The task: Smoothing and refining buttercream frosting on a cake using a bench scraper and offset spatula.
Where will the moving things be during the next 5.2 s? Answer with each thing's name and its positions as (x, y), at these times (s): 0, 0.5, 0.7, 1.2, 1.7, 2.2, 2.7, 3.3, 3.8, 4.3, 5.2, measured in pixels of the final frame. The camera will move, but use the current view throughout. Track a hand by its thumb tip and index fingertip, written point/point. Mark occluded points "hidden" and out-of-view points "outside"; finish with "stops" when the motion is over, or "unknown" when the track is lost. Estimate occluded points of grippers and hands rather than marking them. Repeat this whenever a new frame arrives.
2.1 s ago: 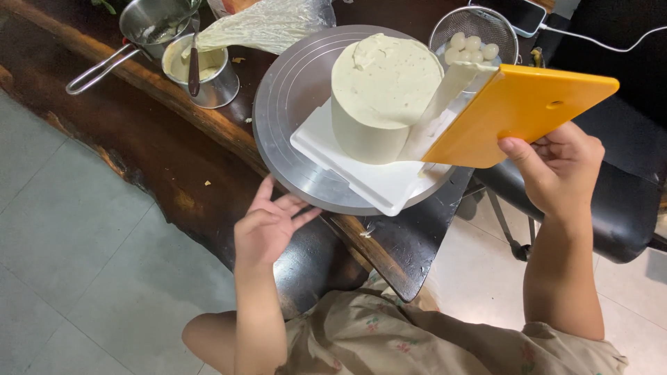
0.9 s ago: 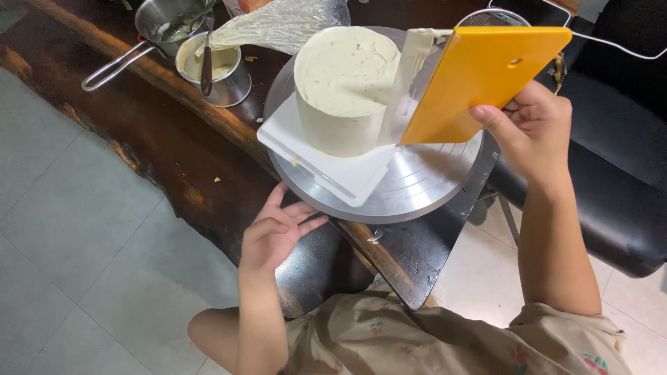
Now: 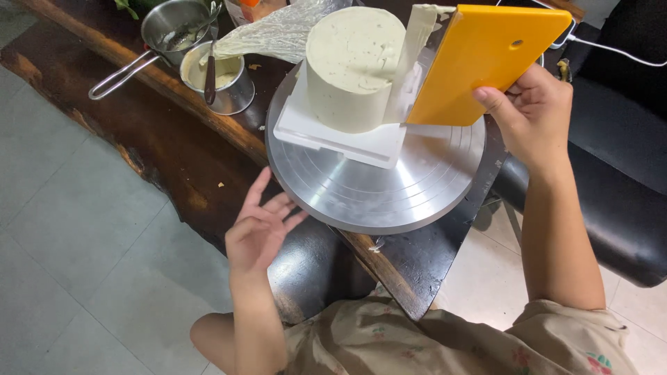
yellow bench scraper with metal blade: (473, 65) (483, 64) (488, 67) (504, 68) (520, 86) (528, 101) (509, 106) (489, 94) (464, 79) (456, 64) (139, 289)
round metal cake turntable: (375, 133) (372, 135) (366, 136) (362, 134) (363, 135) (361, 134) (363, 137) (367, 137) (369, 138) (362, 143) (349, 136)
frosted round cake on white square board: (352, 72) (369, 67) (372, 69) (385, 73) (399, 85) (396, 107) (380, 123) (359, 123) (342, 112) (332, 98) (338, 73)
left hand: (267, 225)/(275, 168) (268, 221)/(277, 167) (264, 219)/(266, 164) (256, 218)/(267, 163) (269, 230)/(291, 173) (265, 227)/(285, 170) (262, 222)/(277, 170) (254, 224)/(266, 168) (255, 234)/(268, 175) (264, 243)/(278, 186) (236, 311)/(183, 280)
right hand: (478, 89)/(485, 80) (487, 88)/(495, 78) (491, 91)/(499, 83) (510, 94)/(517, 83) (526, 109)/(535, 98) (533, 122)/(540, 109) (515, 124)/(521, 111) (497, 115)/(502, 101) (472, 99)/(477, 86) (463, 87)/(468, 73) (201, 290)/(176, 285)

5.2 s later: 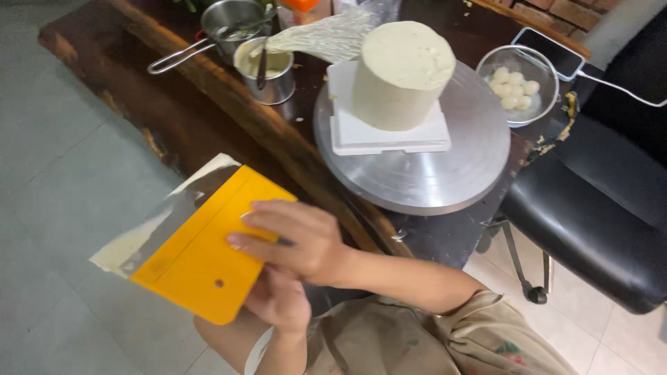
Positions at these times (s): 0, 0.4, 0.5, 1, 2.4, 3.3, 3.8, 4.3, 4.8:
yellow bench scraper with metal blade: (198, 240) (139, 261) (149, 260) (176, 243) (239, 211) (247, 176) (250, 159) (304, 200) (295, 189)
offset spatula with dark wooden handle: (263, 50) (263, 50) (263, 50) (278, 60) (371, 191) (378, 208) (432, 134) (507, 82) (519, 70)
left hand: (280, 277)/(230, 244) (144, 288)/(124, 269) (143, 288)/(119, 271) (139, 269)/(133, 248) (205, 191)/(224, 173) (213, 160)/(230, 146) (219, 161)/(238, 146) (278, 201)/(296, 179) (269, 190)/(287, 168)
right hand: (257, 247)/(239, 235) (231, 120)/(225, 96) (239, 98)/(243, 73) (275, 75)/(286, 51) (416, 194)/(409, 181) (422, 210)/(415, 197) (478, 166)/(468, 155) (561, 119)/(567, 98) (572, 109)/(581, 80)

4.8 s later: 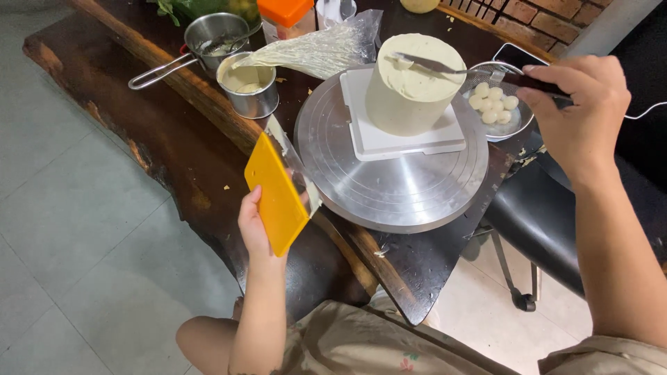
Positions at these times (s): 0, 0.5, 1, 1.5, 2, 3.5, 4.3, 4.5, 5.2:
yellow bench scraper with metal blade: (281, 187) (284, 208) (290, 213) (287, 211) (281, 204) (284, 216) (265, 200) stops
offset spatula with dark wooden handle: (486, 73) (497, 68) (487, 64) (492, 55) (483, 63) (490, 58) (509, 76) (490, 84) (493, 62)
frosted round cake on white square board: (414, 85) (414, 85) (414, 85) (414, 85) (423, 94) (419, 98) (420, 105) stops
left hand: (256, 189)/(273, 167) (262, 210)/(277, 189) (264, 214)/(282, 194) (261, 213)/(279, 192) (255, 207)/(271, 185) (259, 218)/(275, 193) (240, 206)/(255, 180) stops
right hand: (532, 106)/(537, 80) (552, 94)/(556, 71) (536, 87)/(538, 65) (540, 80)/(541, 60) (531, 83)/(533, 64) (542, 84)/(540, 59) (554, 97)/(555, 75) (539, 98)/(545, 78) (551, 88)/(548, 68)

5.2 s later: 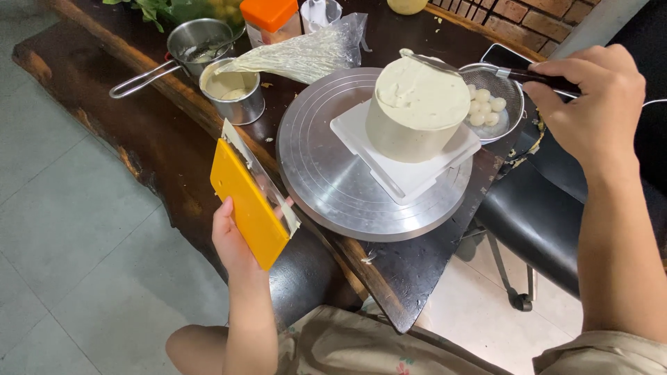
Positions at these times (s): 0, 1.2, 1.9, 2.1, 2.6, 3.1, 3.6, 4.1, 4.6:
yellow bench scraper with metal blade: (253, 196) (263, 209) (274, 213) (271, 210) (263, 207) (264, 204) (257, 200) (262, 196) (212, 232)
offset spatula with dark wooden handle: (492, 70) (477, 100) (477, 84) (472, 96) (503, 90) (479, 106) (498, 88) (508, 101) (372, 78)
round metal cake turntable: (374, 153) (379, 155) (382, 153) (382, 154) (378, 154) (377, 151) (374, 148) (375, 146) (411, 152)
frosted round cake on white square board: (416, 110) (423, 124) (423, 128) (424, 129) (416, 134) (414, 130) (404, 130) (405, 128) (453, 106)
left hand: (229, 201)/(244, 177) (238, 209)/(256, 188) (248, 213)/(270, 192) (247, 210)/(265, 187) (238, 210)/(253, 183) (238, 208)/(253, 182) (234, 204)/(253, 175) (236, 202)/(256, 182) (188, 245)/(195, 215)
right hand: (548, 99)/(547, 79) (520, 109)/(526, 90) (524, 97)/(528, 78) (516, 105)/(521, 86) (543, 105)/(553, 88) (521, 113)/(527, 94) (546, 109)/(551, 88) (540, 120)/(545, 102) (306, 83)/(291, 37)

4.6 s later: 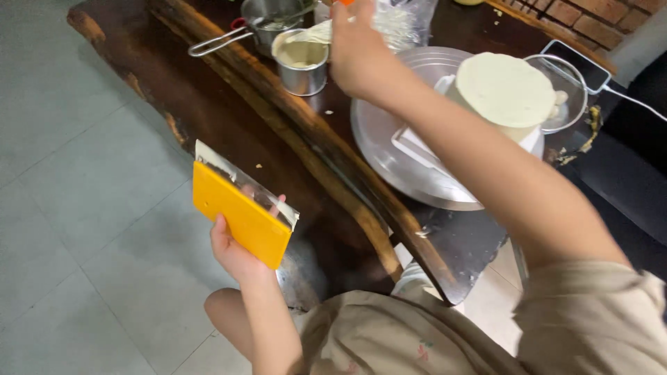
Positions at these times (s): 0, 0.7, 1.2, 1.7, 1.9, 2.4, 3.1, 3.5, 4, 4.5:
yellow bench scraper with metal blade: (244, 206) (213, 242) (211, 216) (384, 271) (472, 297) (654, 206) (569, 140) (578, 144) (603, 156) (613, 169)
offset spatula with dark wooden handle: (423, 66) (312, 40) (315, 51) (320, 70) stops
round metal cake turntable: (446, 128) (446, 128) (446, 128) (446, 128) (446, 128) (446, 128) (446, 128) (446, 128) (449, 163) (451, 159)
frosted round cake on white square board: (500, 100) (500, 100) (500, 100) (500, 100) (500, 100) (500, 100) (500, 100) (500, 100) (508, 117) (508, 129)
left hand: (221, 217)/(227, 188) (192, 253)/(196, 228) (199, 232)/(209, 207) (368, 278)/(381, 256) (428, 301)/(432, 279) (424, 270)/(417, 236) (433, 284)/(429, 253) (424, 279)/(419, 252) (389, 255)/(387, 225) (380, 253)/(379, 200)
right hand: (354, 62)/(344, 12) (300, 66)/(314, 43) (270, 93)/(289, 29) (394, 307)/(401, 255) (453, 317)/(451, 267) (634, 246)/(640, 245) (565, 176)/(574, 165) (574, 178)/(583, 168) (598, 187)/(608, 180) (608, 198)/(616, 194)

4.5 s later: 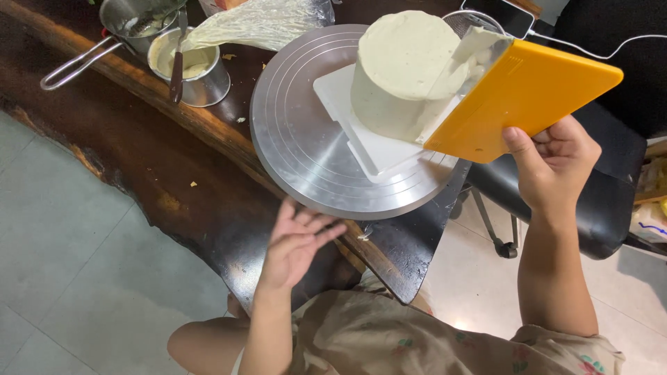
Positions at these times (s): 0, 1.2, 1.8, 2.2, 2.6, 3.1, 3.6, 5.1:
yellow bench scraper with metal blade: (511, 97) (517, 111) (496, 102) (482, 88) (475, 75) (490, 63) (498, 61) (102, 307)
round metal cake turntable: (360, 121) (381, 120) (384, 124) (390, 126) (388, 135) (391, 143) (384, 148) (348, 153)
frosted round cake on white square board: (404, 76) (406, 104) (387, 106) (375, 100) (364, 95) (369, 82) (382, 75) (371, 74)
left hand: (306, 235)/(298, 181) (297, 229)/(273, 171) (305, 237)/(283, 177) (328, 244)/(316, 185) (299, 237)/(275, 178) (290, 237)/(269, 177) (297, 246)/(286, 186) (147, 338)/(133, 301)
right hand: (511, 127)/(518, 121) (522, 131)/(528, 119) (505, 120)/(510, 107) (494, 106)/(498, 93) (487, 95)/(490, 77) (498, 84)/(503, 64) (506, 80)/(510, 67) (189, 307)/(171, 297)

